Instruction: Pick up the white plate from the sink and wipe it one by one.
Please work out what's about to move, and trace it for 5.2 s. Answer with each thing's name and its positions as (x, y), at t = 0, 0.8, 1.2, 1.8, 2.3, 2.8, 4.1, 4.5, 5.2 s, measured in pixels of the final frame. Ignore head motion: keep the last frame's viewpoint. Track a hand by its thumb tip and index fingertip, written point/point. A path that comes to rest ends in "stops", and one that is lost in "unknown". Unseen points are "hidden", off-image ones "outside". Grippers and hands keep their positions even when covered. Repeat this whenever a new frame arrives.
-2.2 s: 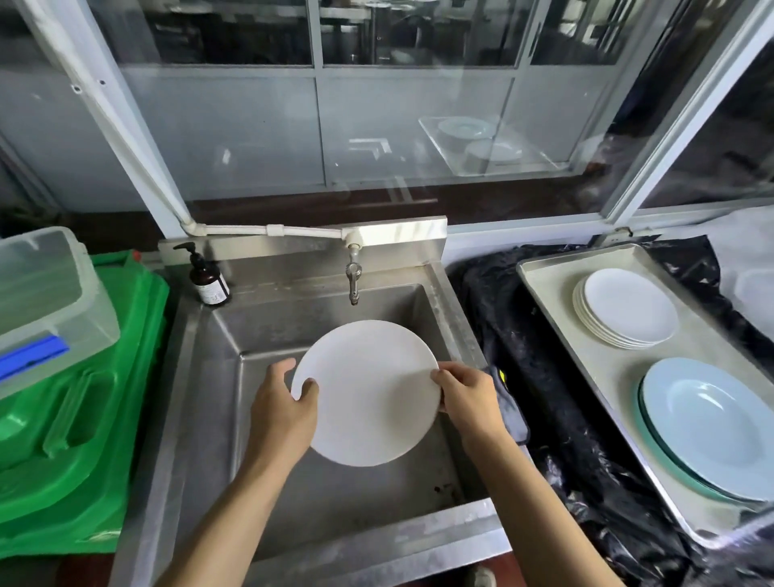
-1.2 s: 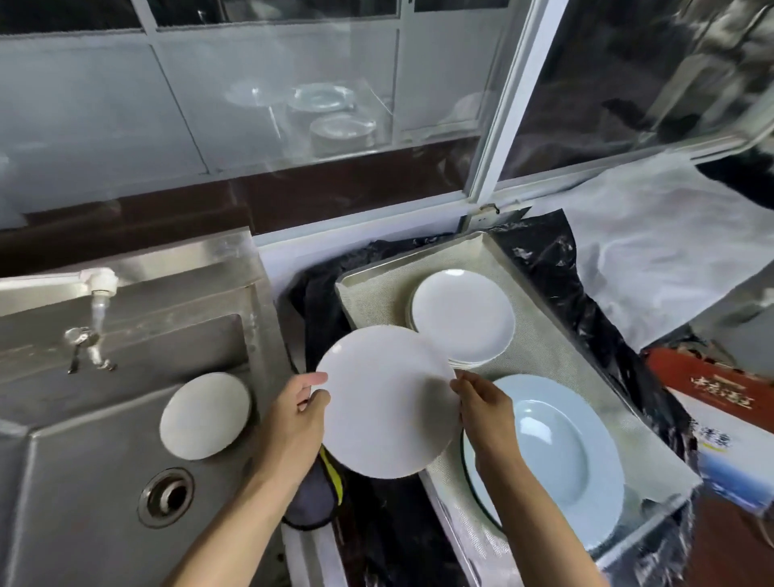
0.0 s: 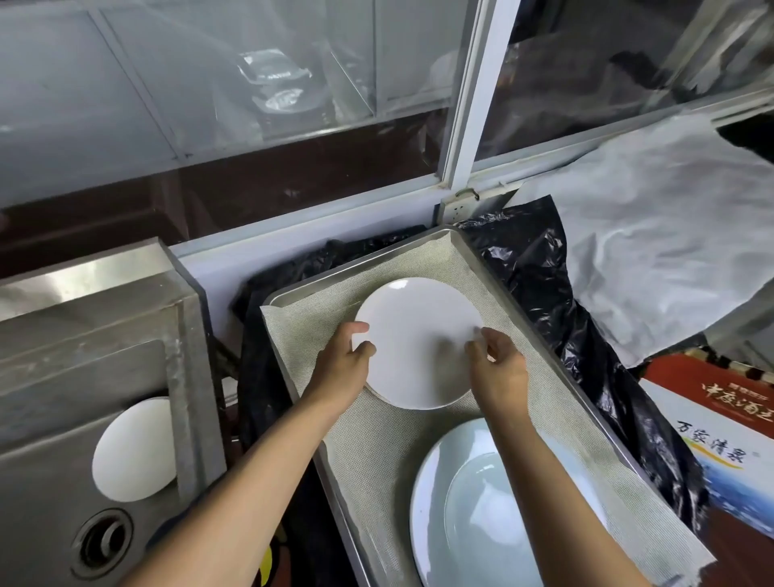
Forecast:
white plate: (138, 449) (138, 449) (138, 449) (138, 449) (138, 449) (139, 451) (23, 566) outside outside
left hand: (369, 349)/(372, 329) (168, 487)/(178, 463) outside outside (84, 484)/(84, 460) (102, 471)/(102, 452) outside outside outside
right hand: (471, 347)/(481, 331) (257, 444)/(245, 422) (58, 565)/(53, 535) (79, 576)/(72, 558) (177, 450)/(190, 429) (180, 446)/(183, 430) (102, 531)/(88, 528) (57, 582)/(49, 575) (169, 576)/(189, 505)

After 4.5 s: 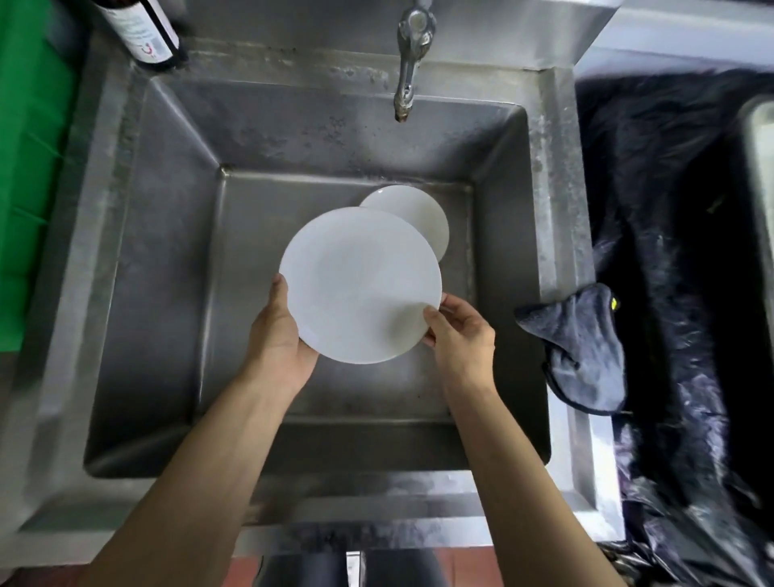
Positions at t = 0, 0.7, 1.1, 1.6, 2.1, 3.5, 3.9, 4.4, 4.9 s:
white plate: (360, 284) (405, 334) (423, 333) (433, 321) (390, 319) (327, 264) (315, 231) (337, 310) (340, 301)
gray and yellow cloth: (583, 346) (583, 346) (571, 325) (618, 238) (500, 202) (369, 211) (328, 338) (455, 183) (356, 292)
left hand: (282, 270)/(304, 273) (322, 290)/(342, 305) (327, 285)/(351, 303) (301, 244)/(330, 260) (277, 175)/(336, 212) (111, 112)/(204, 155) (52, 68)/(147, 153) (130, 128)/(234, 176) (121, 139)/(242, 189)
right hand: (429, 309)/(431, 299) (547, 354)/(581, 299) (555, 355)/(577, 315) (657, 276)/(715, 201) (425, 246)/(475, 137) (289, 243)/(310, 114) (222, 463)/(250, 312) (380, 231)/(422, 93) (207, 370)/(238, 169)

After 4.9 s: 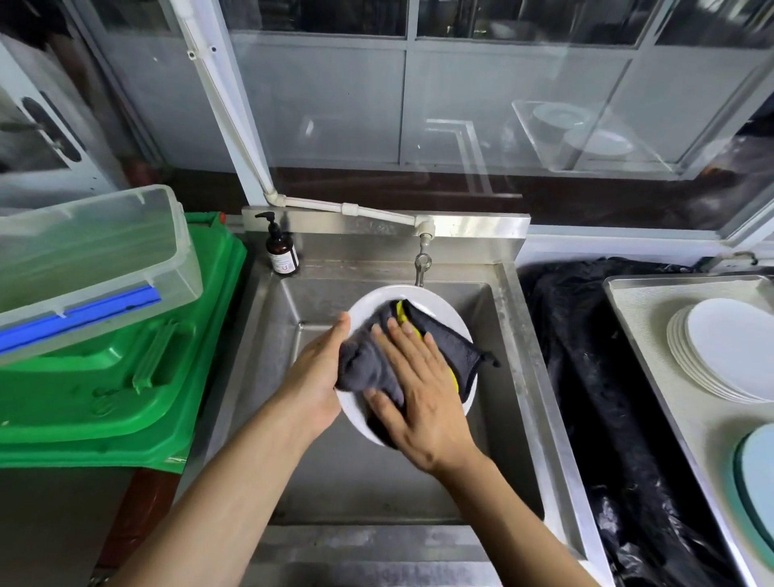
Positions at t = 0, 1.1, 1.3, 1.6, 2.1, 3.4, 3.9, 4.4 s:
white plate: (405, 366) (411, 371) (408, 371) (392, 359) (397, 361) (400, 374) (377, 370) (369, 353)
gray and yellow cloth: (411, 361) (410, 334) (409, 328) (432, 339) (398, 420) (387, 376) (416, 375) (391, 396)
left hand: (352, 318)/(374, 330) (358, 324)/(380, 330) (347, 325)/(366, 327) (327, 307)/(340, 318) (326, 311)/(344, 329) (339, 322)/(358, 347) (304, 313)/(316, 324) (301, 314)/(318, 330)
right hand: (374, 376)/(384, 324) (373, 350)/(379, 302) (378, 345)/(382, 295) (421, 352)/(432, 310) (366, 452)/(362, 395) (355, 399)/(352, 345) (415, 380)/(416, 339) (377, 410)/(368, 386)

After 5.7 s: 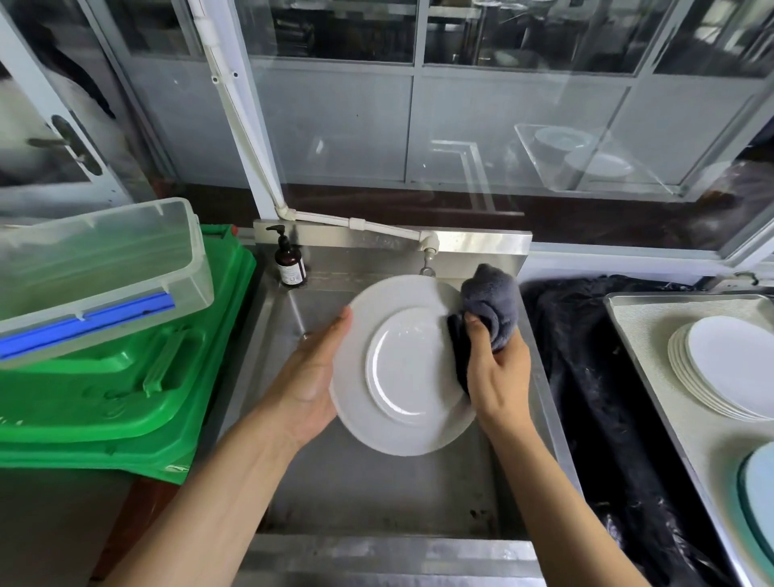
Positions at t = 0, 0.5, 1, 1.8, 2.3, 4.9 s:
white plate: (405, 364) (395, 387) (394, 356) (388, 361) (386, 370) (407, 362)
gray and yellow cloth: (485, 317) (413, 318) (388, 371) (437, 328) (412, 327) (418, 396)
left hand: (349, 313)/(374, 312) (370, 328)/(390, 327) (353, 318)/(379, 330) (349, 307)/(367, 311) (350, 318)/(373, 322) (361, 316)/(374, 332)
right hand: (477, 317)/(468, 312) (400, 325)/(400, 292) (358, 399)/(369, 333) (429, 328)/(442, 295) (395, 333)/(415, 284) (402, 428)/(397, 376)

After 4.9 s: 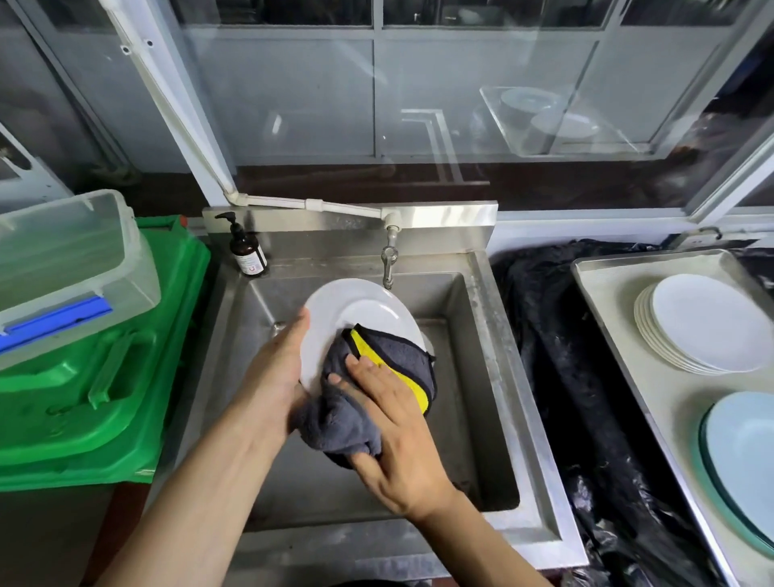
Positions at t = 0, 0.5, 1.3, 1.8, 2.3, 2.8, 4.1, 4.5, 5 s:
white plate: (362, 351) (397, 388) (424, 379) (414, 394) (416, 388) (493, 376) (706, 323) stops
gray and yellow cloth: (365, 390) (517, 391) (525, 449) stops
left hand: (308, 307)/(325, 323) (375, 333)/(381, 341) (420, 342)/(433, 363) (455, 425)/(468, 400) (362, 371)/(363, 352) (455, 352)/(457, 327) (710, 302)/(687, 295) (694, 318)/(693, 305) (639, 322)/(653, 307)
right hand: (353, 424)/(348, 369) (519, 386)/(525, 377) (493, 391)/(495, 373) (481, 389)/(474, 401) (490, 391)/(483, 389) (583, 384)/(570, 372) outside/(773, 325) (773, 327)/(770, 315) (701, 331)/(692, 313)

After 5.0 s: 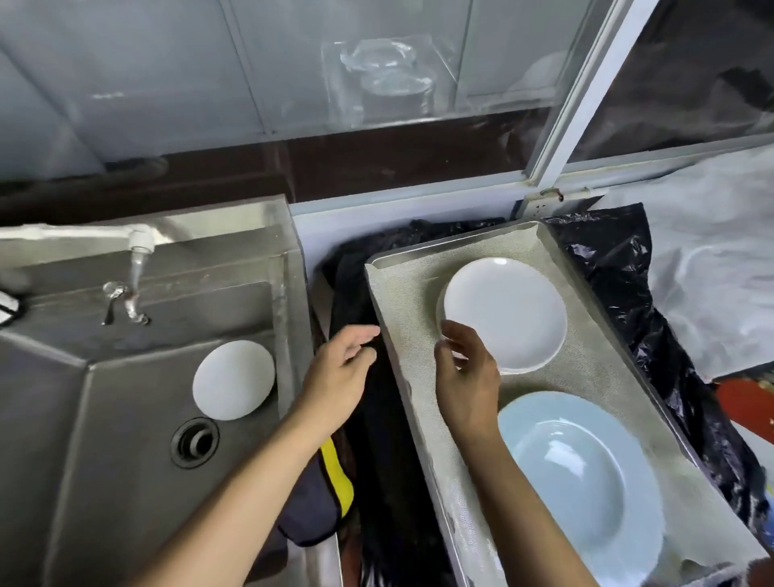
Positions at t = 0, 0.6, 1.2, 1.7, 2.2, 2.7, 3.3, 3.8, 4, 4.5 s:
white plate: (233, 379) (233, 379) (233, 379) (233, 379) (228, 380) (221, 378) (160, 427) (138, 468) (139, 467) (100, 451)
left hand: (362, 352)/(378, 331) (95, 466)/(116, 447) (40, 507)/(61, 487) (151, 435)/(160, 417) (194, 397)/(195, 383) (185, 393)/(190, 379) (118, 454)/(115, 432) (88, 486)/(97, 467) (89, 485)/(90, 473) (33, 460)/(63, 446)
right hand: (440, 348)/(435, 326) (225, 446)/(223, 424) (160, 485)/(158, 469) (235, 413)/(232, 404) (266, 384)/(265, 373) (265, 385)/(262, 374) (211, 419)/(215, 409) (191, 452)/(196, 456) (187, 461)/(198, 455) (144, 487)/(158, 475)

